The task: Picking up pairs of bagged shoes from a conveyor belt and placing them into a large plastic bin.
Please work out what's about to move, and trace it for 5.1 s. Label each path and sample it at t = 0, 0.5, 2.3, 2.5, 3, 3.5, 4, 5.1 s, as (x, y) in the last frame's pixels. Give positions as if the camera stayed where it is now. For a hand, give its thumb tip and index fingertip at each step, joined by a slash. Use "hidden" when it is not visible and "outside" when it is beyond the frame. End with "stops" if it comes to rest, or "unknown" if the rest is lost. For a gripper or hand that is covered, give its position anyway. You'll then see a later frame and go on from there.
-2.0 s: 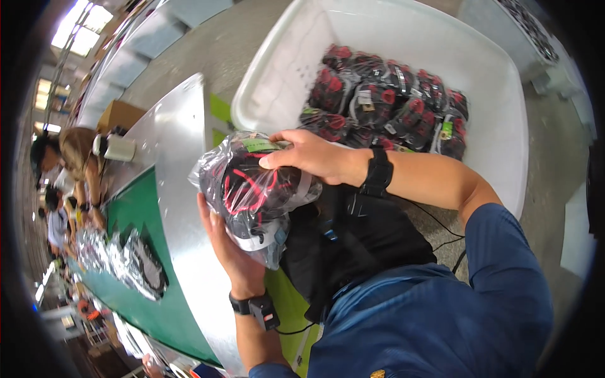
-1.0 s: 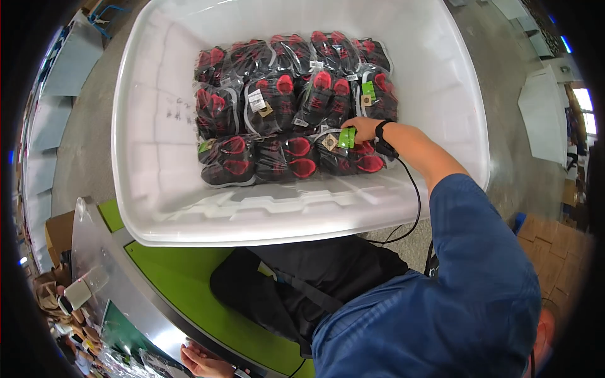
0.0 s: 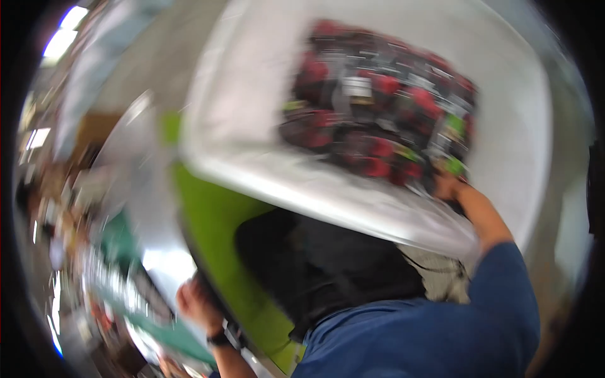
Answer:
bagged pair of black and red shoes: (437, 178) (451, 189) (451, 189) (451, 189) (451, 189) (451, 189) (451, 189) hidden
bagged pair of black and red shoes: hidden (153, 285) (192, 300) (193, 304) (202, 291) (394, 94) (435, 167) (411, 152)
left hand: (188, 281)/(189, 277) (148, 288)/(138, 296) (209, 318)/(198, 300) (211, 323)/(201, 303) (212, 339)/(194, 289) (193, 296)/(195, 278) (195, 292)/(198, 281) (213, 281)/(214, 274)
right hand: (440, 190)/(438, 171) (416, 143)/(404, 124) (234, 327)/(205, 281) (237, 330)/(204, 288) (212, 273)/(215, 242) (464, 91)/(439, 67) (455, 156)/(444, 144) (410, 167)/(415, 160)

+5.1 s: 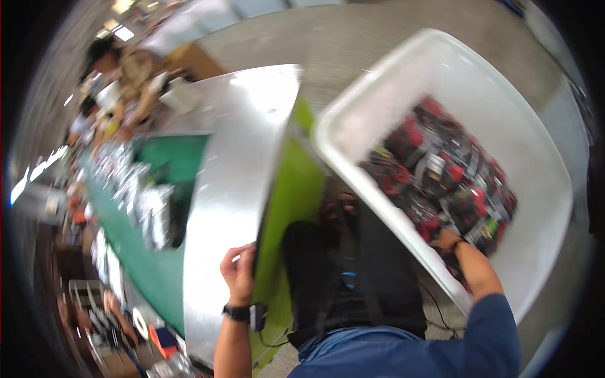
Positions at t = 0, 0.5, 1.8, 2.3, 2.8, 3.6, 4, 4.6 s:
bagged pair of black and red shoes: (157, 215) (157, 215) (157, 215) (157, 215) (157, 215) (174, 223) (188, 217) (162, 217)
left hand: (247, 253)/(249, 248) (258, 219)/(263, 220) (257, 217)/(262, 212) (252, 210)/(261, 208) (243, 211)/(250, 210) (165, 230)/(153, 226) (172, 226)/(165, 234) (185, 251)/(151, 253)
right hand: (432, 244)/(438, 241) (382, 210)/(374, 175) (440, 184)/(437, 161) (438, 183)/(436, 161) (378, 76)/(372, 65) (315, 279)/(304, 268) (315, 271)/(308, 261) (319, 272)/(315, 262)

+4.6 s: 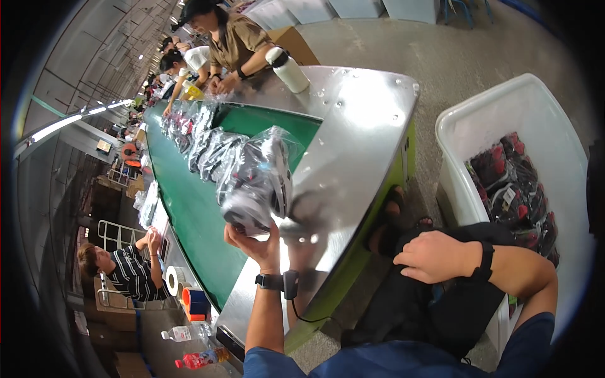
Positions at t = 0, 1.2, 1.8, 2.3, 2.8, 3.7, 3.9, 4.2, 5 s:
bagged pair of black and red shoes: (257, 181) (334, 235) (456, 272) (550, 242) (532, 316) (547, 255) (577, 236) hidden hidden
bagged pair of black and red shoes: (225, 156) (225, 156) hidden hidden hidden hidden hidden hidden (271, 188)
left hand: (268, 222)/(231, 214) (288, 252)/(310, 231) (391, 248)/(399, 196) (372, 217)/(377, 206) (490, 276)/(500, 262) (520, 251)/(525, 250) (478, 260)/(485, 253) (333, 231)/(337, 218) (256, 192)/(261, 200)
right hand: (406, 274)/(405, 264) (412, 196)/(410, 196) (508, 229)/(492, 222) (567, 260)/(563, 254) (575, 279)/(570, 263) (533, 290)/(550, 266) (560, 268)/(581, 246) (552, 254)/(562, 236) (462, 252)/(462, 225)

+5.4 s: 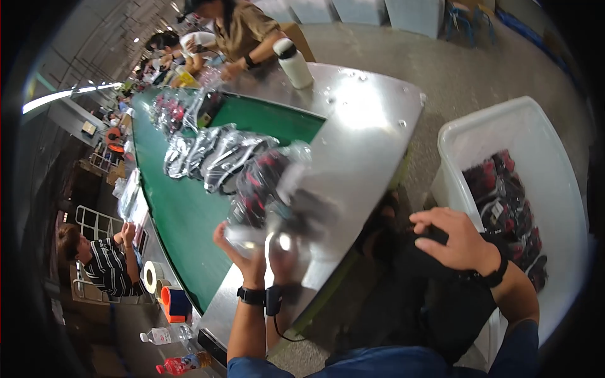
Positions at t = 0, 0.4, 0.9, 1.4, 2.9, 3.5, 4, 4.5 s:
bagged pair of black and red shoes: (268, 197) (314, 205) (376, 222) (397, 230) hidden (540, 245) stops
bagged pair of black and red shoes: (236, 159) (236, 159) (236, 159) (236, 159) (236, 159) (260, 180) (276, 181) (304, 200)
left hand: (261, 230)/(230, 219) (272, 230)/(252, 216) (307, 242)/(325, 229) (334, 247)/(316, 216) (307, 212)/(304, 199) (237, 193)/(234, 198) (257, 228)/(231, 210) (290, 219)/(264, 204)
right hand: (422, 243)/(416, 219) (410, 252)/(404, 230) (407, 238)/(403, 210) (421, 220)/(403, 213) (533, 238)/(525, 227) (460, 240)/(456, 224) (461, 241)/(458, 226) (459, 246)/(455, 230)

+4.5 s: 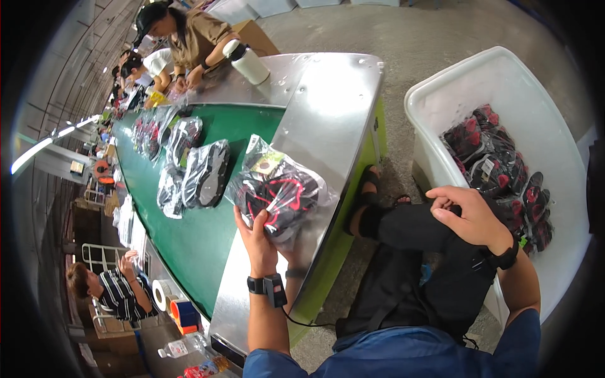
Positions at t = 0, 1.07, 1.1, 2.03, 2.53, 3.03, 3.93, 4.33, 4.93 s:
bagged pair of black and red shoes: (277, 192) (520, 146) (525, 146) (523, 172) (523, 172) (523, 172) (523, 172) (523, 172) hidden
bagged pair of black and red shoes: (205, 174) hidden hidden (218, 177) (232, 178) (259, 205) (341, 215) (407, 179) (504, 140)
left hand: (263, 213)/(240, 203) (302, 213)/(307, 202) (303, 214)/(308, 203) (220, 198)/(207, 191) (223, 190)/(223, 193) (232, 237)/(217, 220) (325, 252)/(296, 204) (312, 226)/(302, 200) (304, 225)/(305, 209)
right hand: (439, 212)/(432, 196) (548, 157)/(538, 153) (551, 163)/(542, 163) (457, 197)/(450, 177) (449, 199)/(445, 180) (451, 199)/(444, 179) (389, 254)/(402, 187) (478, 162)/(464, 147) (531, 145)/(529, 148)

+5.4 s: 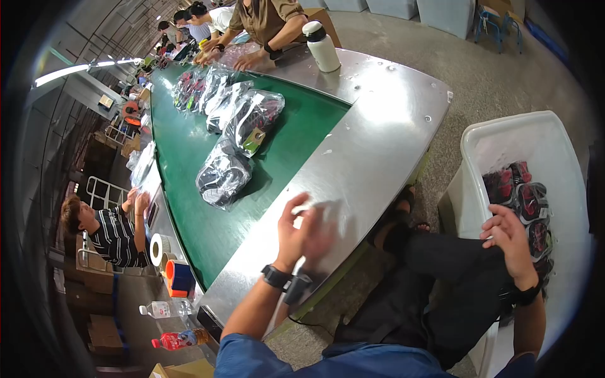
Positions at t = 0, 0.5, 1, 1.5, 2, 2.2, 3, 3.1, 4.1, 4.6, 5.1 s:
bagged pair of black and red shoes: (224, 174) (226, 173) (223, 210) (230, 233) (308, 200) (371, 224) (534, 164) (526, 172) stops
bagged pair of black and red shoes: (255, 121) (255, 121) (255, 121) (255, 121) (255, 121) (255, 121) (255, 121) (255, 121) (282, 132) (293, 137) (302, 212)
left hand: (309, 211)/(304, 195) (231, 195)/(218, 181) (212, 242)/(210, 228) (207, 240)/(220, 234) (268, 220)/(288, 205) (344, 236)/(369, 226) (347, 219)/(351, 203) (348, 220)/(352, 205) (259, 128)/(244, 123) (270, 150)/(266, 150) (257, 214)/(247, 194)
right hand: (496, 228)/(492, 208) (491, 226)/(486, 210) (489, 234)/(482, 217) (488, 235)/(482, 218) (462, 244)/(454, 221) (442, 257)/(431, 225) (562, 189)/(559, 192) (554, 196)/(552, 196) (496, 250)/(500, 229) stops

